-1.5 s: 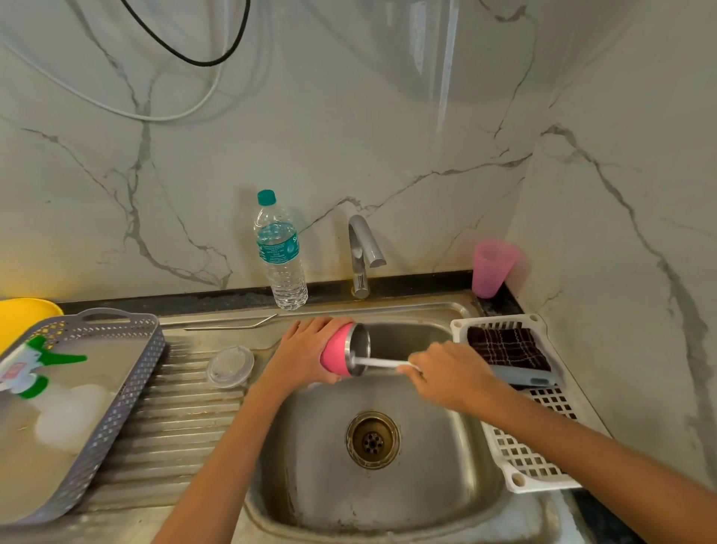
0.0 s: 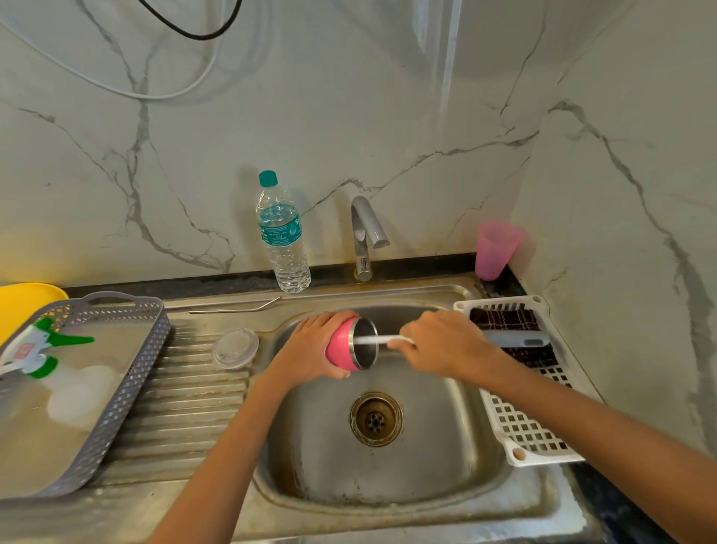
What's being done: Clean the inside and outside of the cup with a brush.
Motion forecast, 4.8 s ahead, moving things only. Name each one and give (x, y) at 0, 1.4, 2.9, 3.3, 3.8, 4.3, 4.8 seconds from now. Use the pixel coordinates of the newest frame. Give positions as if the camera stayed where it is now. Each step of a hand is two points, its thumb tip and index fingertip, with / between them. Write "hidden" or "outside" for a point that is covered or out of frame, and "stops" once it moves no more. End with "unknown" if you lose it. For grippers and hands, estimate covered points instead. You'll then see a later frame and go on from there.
pink steel tumbler cup: (344, 343) (346, 343) (343, 356) (338, 344) (349, 339) (345, 337) (325, 324)
white and grey bottle brush: (403, 340) (399, 356) (410, 367) (406, 382) (405, 351) (401, 345) (393, 354)
left hand: (352, 376)/(355, 314) (350, 372)/(359, 311) (339, 329)/(328, 330) (331, 311)/(337, 327) (343, 308)/(338, 321) (338, 307)/(331, 318) (317, 294)/(317, 310)
right hand: (388, 333)/(410, 343) (383, 347)/(402, 358) (410, 369)/(419, 397) (406, 382)/(418, 412) (405, 350)/(408, 372) (400, 344)/(406, 364) (392, 354)/(399, 376)

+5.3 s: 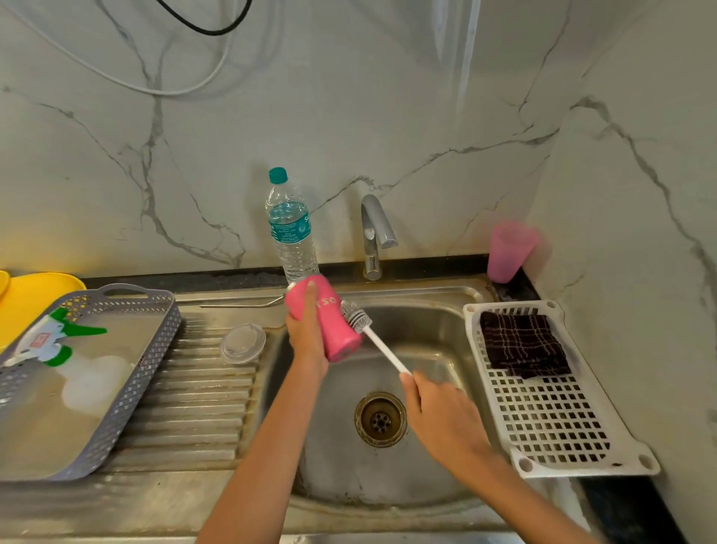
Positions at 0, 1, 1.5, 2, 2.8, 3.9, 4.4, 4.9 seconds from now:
pink steel tumbler cup: (325, 319) (352, 323) (350, 319) (334, 323) (352, 326) (329, 324) (321, 314) (313, 310)
white and grey bottle brush: (406, 372) (407, 338) (402, 337) (388, 338) (404, 340) (385, 365) (374, 352) (378, 359)
left hand: (316, 286)/(304, 302) (349, 286)/(334, 303) (344, 285)/(329, 303) (328, 287)/(321, 307) (343, 295)/(351, 308) (318, 291)/(328, 304) (304, 283)/(320, 298) (293, 280)/(314, 293)
right hand: (404, 371)/(410, 396) (406, 337)/(411, 354) (401, 335)/(406, 350) (387, 336)/(392, 349) (403, 336)/(404, 361) (383, 364)/(385, 384) (372, 353)/(379, 367) (376, 359)/(382, 377)

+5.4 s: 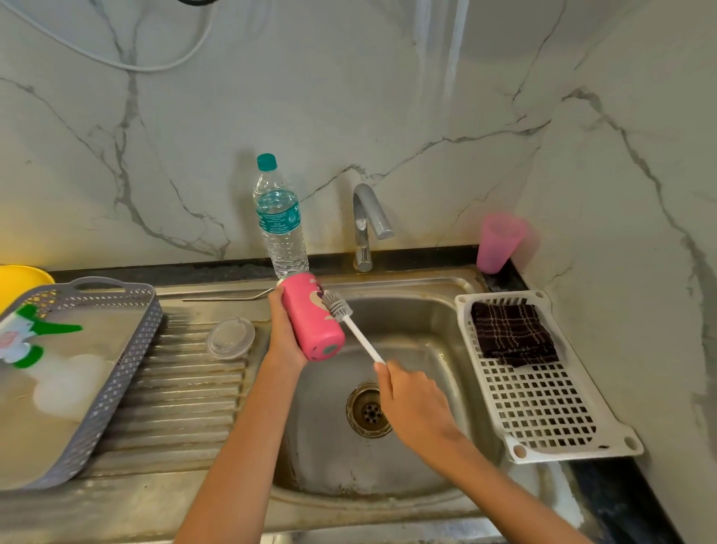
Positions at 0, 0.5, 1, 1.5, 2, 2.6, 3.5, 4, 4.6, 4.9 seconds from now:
pink steel tumbler cup: (311, 316) (335, 304) (323, 311) (322, 311) (339, 320) (332, 312) (323, 314) (318, 323) (344, 322) (326, 318)
white and grey bottle brush: (380, 361) (399, 343) (397, 359) (403, 363) (408, 359) (398, 363) (404, 370) (398, 372) (406, 337) (402, 369)
left hand: (286, 286)/(315, 295) (328, 268)/(323, 291) (310, 278)/(308, 301) (307, 277)/(317, 294) (320, 291)/(343, 301) (322, 282)/(335, 293) (304, 285)/(326, 290) (295, 297)/(320, 301) (324, 291)/(353, 303) (305, 290)/(328, 299)
right hand: (378, 362)/(385, 378) (399, 343)/(402, 362) (395, 358)/(400, 377) (401, 361)/(406, 385) (408, 357)/(414, 382) (397, 362)/(402, 388) (401, 369)/(409, 380) (395, 369)/(401, 379) (405, 333)/(408, 349) (401, 365)/(405, 382)

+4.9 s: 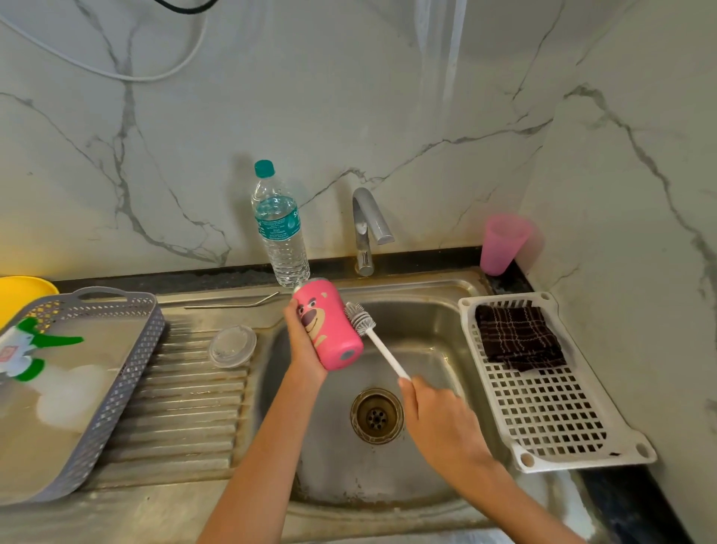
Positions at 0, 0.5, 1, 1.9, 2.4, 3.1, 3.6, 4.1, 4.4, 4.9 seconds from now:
pink steel tumbler cup: (327, 324) (343, 328) (333, 319) (324, 318) (333, 321) (324, 326) (332, 324) (336, 332) (334, 322) (331, 319)
white and grey bottle brush: (404, 377) (393, 351) (401, 359) (391, 356) (397, 362) (378, 347) (392, 363) (395, 365) (388, 354) (399, 367)
left hand: (305, 296)/(329, 305) (334, 296)/(330, 311) (310, 291)/(328, 302) (301, 292)/(326, 300) (318, 289)/(329, 298) (304, 292)/(327, 304) (322, 288)/(334, 302) (315, 297)/(337, 311) (319, 286)/(335, 299) (311, 285)/(331, 298)
right hand: (403, 373)/(408, 390) (391, 351)/(393, 374) (401, 357)/(406, 388) (391, 355)/(395, 384) (396, 361)/(402, 390) (378, 344)/(378, 372) (392, 359)/(394, 389) (393, 363)/(396, 390) (384, 353)/(391, 382) (395, 366)/(403, 397)

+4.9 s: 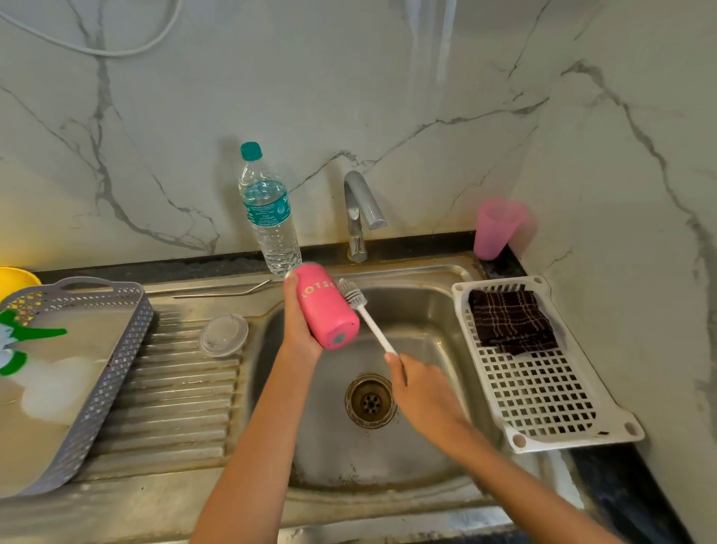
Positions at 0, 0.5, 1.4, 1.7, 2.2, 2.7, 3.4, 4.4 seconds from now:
pink steel tumbler cup: (324, 306) (316, 306) (313, 321) (326, 316) (343, 326) (350, 328) (318, 304) (314, 313)
white and grey bottle brush: (392, 353) (391, 362) (390, 365) (387, 339) (393, 335) (387, 331) (401, 367) (398, 365)
left hand: (303, 272)/(324, 285) (294, 275)/(319, 287) (286, 294)/(311, 298) (298, 290)/(323, 298) (322, 289)/(343, 306) (330, 296)/(348, 311) (307, 273)/(321, 283) (283, 284)/(307, 292)
right hand: (388, 353)/(397, 383) (389, 363)/(395, 393) (389, 363)/(397, 391) (384, 336)/(393, 366) (390, 332)/(394, 360) (384, 329)/(389, 358) (398, 369)/(404, 396) (396, 366)/(404, 399)

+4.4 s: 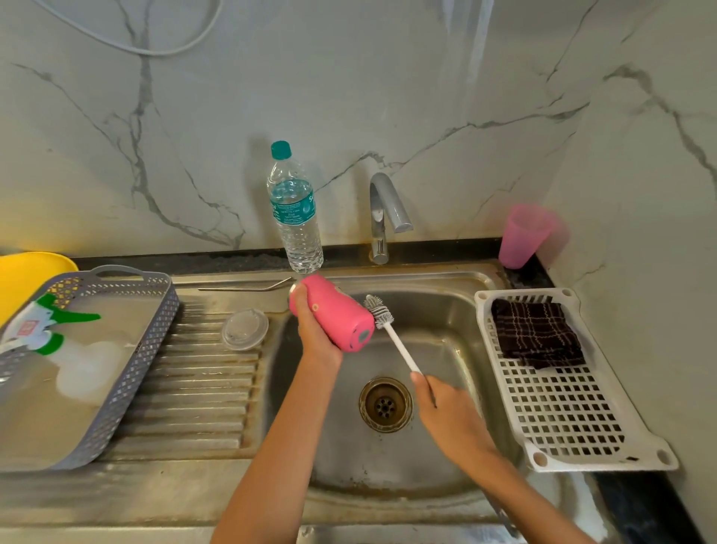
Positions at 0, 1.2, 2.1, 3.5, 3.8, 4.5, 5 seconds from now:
pink steel tumbler cup: (334, 313) (350, 298) (350, 294) (346, 294) (341, 290) (357, 290) (369, 294)
white and grey bottle brush: (417, 371) (422, 346) (417, 326) (417, 343) (412, 355) (418, 372) (424, 357)
left hand: (305, 282)/(328, 292) (337, 296)/(322, 297) (336, 290)/(327, 288) (330, 288)/(324, 289) (329, 282)/(318, 286) (364, 285)/(328, 268) (370, 290)/(338, 270)
right hand: (414, 372)/(421, 407) (422, 344)/(422, 376) (415, 323)/(415, 354) (415, 341)/(415, 372) (411, 354)/(410, 382) (417, 369)/(419, 397) (423, 356)/(425, 383)

